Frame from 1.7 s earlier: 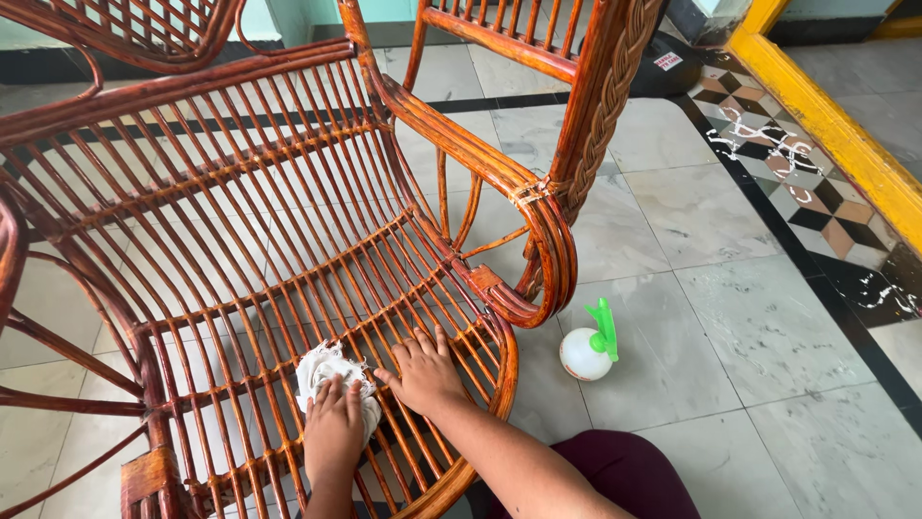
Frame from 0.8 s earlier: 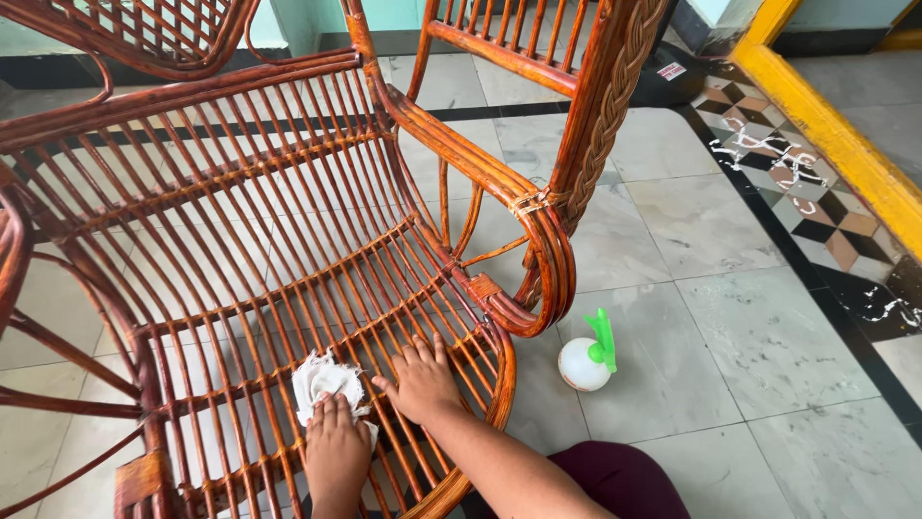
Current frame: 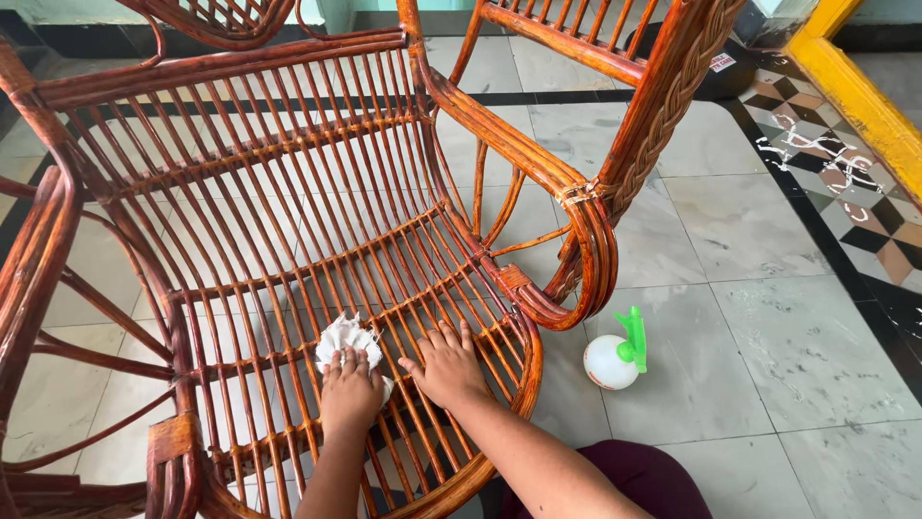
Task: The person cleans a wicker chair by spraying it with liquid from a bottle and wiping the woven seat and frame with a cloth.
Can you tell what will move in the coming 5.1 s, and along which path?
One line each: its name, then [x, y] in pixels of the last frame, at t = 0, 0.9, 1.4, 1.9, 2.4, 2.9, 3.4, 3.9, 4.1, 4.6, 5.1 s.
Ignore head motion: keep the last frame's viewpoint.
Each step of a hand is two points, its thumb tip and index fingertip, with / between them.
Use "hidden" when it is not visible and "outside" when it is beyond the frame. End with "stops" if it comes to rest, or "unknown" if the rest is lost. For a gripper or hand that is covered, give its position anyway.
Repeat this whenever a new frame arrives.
white cloth: [350, 356] [363, 417] [344, 388] [340, 364] [337, 373] [341, 373] [338, 363] [349, 379] [348, 379] [344, 370] [349, 368]
left hand: [374, 368]/[360, 349] [378, 401]/[356, 364] [370, 350]/[351, 333] [359, 334]/[342, 313] [362, 342]/[343, 321] [364, 350]/[343, 329] [358, 337]/[341, 316] [366, 358]/[347, 341] [368, 357]/[346, 336] [364, 350]/[345, 329] [366, 346]/[347, 327]

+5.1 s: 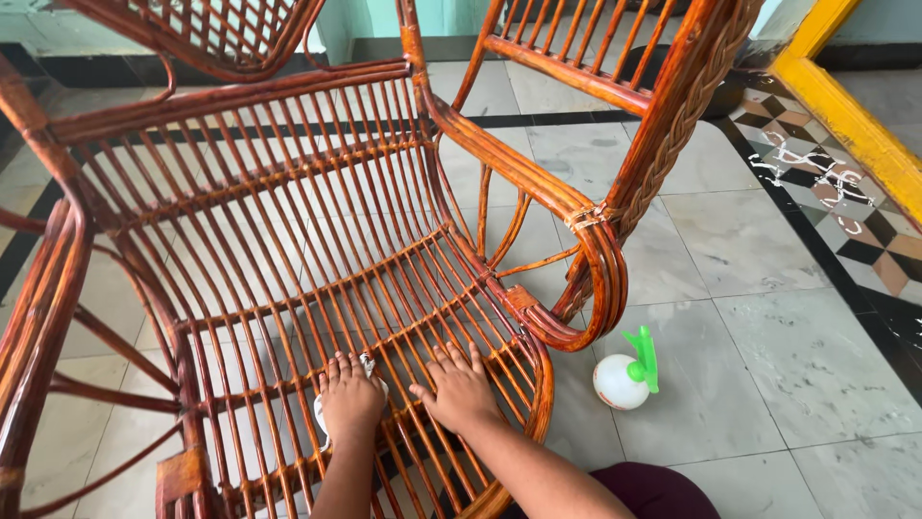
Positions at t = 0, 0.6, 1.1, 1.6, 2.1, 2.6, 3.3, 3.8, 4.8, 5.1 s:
white cloth: [350, 395] [348, 404] [348, 407] [403, 443] [403, 457] [417, 415] [421, 401] [434, 432] [431, 428] [442, 443]
left hand: [367, 371]/[347, 353] [368, 377]/[349, 358] [373, 387]/[350, 368] [445, 436]/[403, 393] [354, 445]/[328, 419] [376, 443]/[366, 411] [385, 449]/[361, 419] stops
right hand: [413, 385]/[432, 359] [408, 379]/[430, 354] [406, 378]/[423, 356] [446, 351]/[433, 349] [393, 468]/[371, 441] [395, 427]/[391, 389] [408, 405]/[413, 372] [425, 453]/[423, 413] [420, 436]/[416, 399] [436, 449]/[430, 404]

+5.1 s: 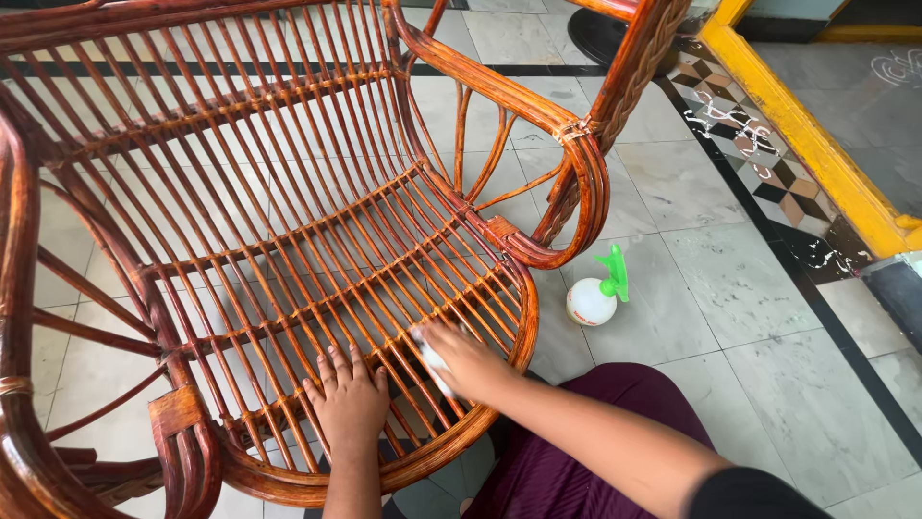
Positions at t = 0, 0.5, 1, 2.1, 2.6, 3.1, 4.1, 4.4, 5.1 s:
white cloth: [435, 362] [455, 387] [390, 320] [449, 288] [453, 357] [380, 304] [389, 331] [417, 365] [432, 372]
right hand: [430, 368]/[421, 328] [449, 388]/[436, 354] [391, 333]/[381, 305] [458, 304]/[449, 305] [450, 401]/[450, 357] [380, 332]/[381, 305] [395, 343]/[379, 323] [431, 390]/[418, 358] [453, 389]/[429, 365]

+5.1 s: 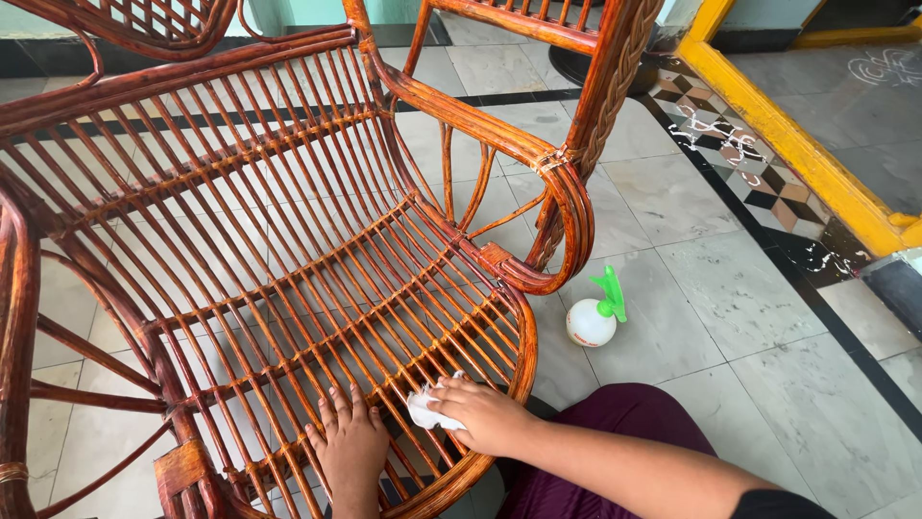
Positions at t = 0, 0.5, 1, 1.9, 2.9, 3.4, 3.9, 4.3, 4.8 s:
white cloth: [434, 408] [397, 365] [382, 332] [389, 333] [421, 391] [403, 379] [409, 389] [373, 349] [431, 395]
right hand: [455, 424]/[431, 401] [417, 380]/[399, 361] [403, 343]/[391, 331] [414, 354]/[405, 339] [441, 415]/[429, 387] [423, 397]/[412, 369] [436, 405]/[414, 390] [392, 351]/[374, 343] [464, 397]/[437, 389]

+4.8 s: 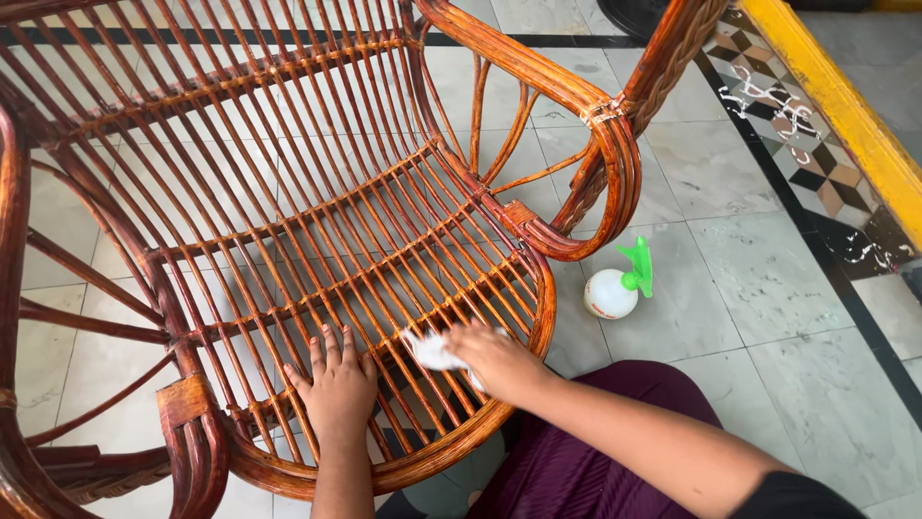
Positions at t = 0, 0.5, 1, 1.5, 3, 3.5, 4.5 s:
white cloth: [439, 350] [452, 339] [442, 267] [463, 290] [483, 270] [452, 239] [426, 286]
right hand: [473, 356]/[447, 345] [473, 342]/[453, 325] [467, 267]/[444, 255] [486, 290]/[456, 276] [494, 278]/[489, 266] [463, 242]/[453, 230] [411, 295]/[400, 286]

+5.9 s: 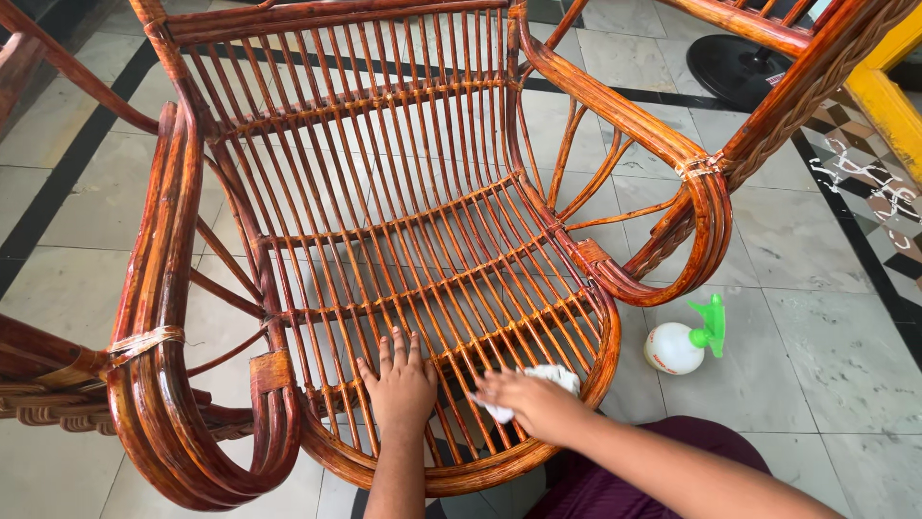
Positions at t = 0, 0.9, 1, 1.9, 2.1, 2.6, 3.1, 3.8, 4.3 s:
white cloth: [534, 389] [530, 395] [531, 395] [513, 373] [508, 382] [481, 325] [505, 371] [514, 384] [482, 325]
left hand: [424, 361]/[413, 333] [424, 362]/[413, 333] [423, 361]/[413, 333] [406, 365]/[402, 332] stops
right hand: [502, 398]/[471, 395] [493, 411]/[468, 392] [492, 424]/[473, 404] [470, 388]/[461, 358] [504, 404]/[487, 366] [469, 320]/[462, 301] [508, 376]/[494, 357] [512, 390]/[507, 363] [476, 314]/[471, 306]

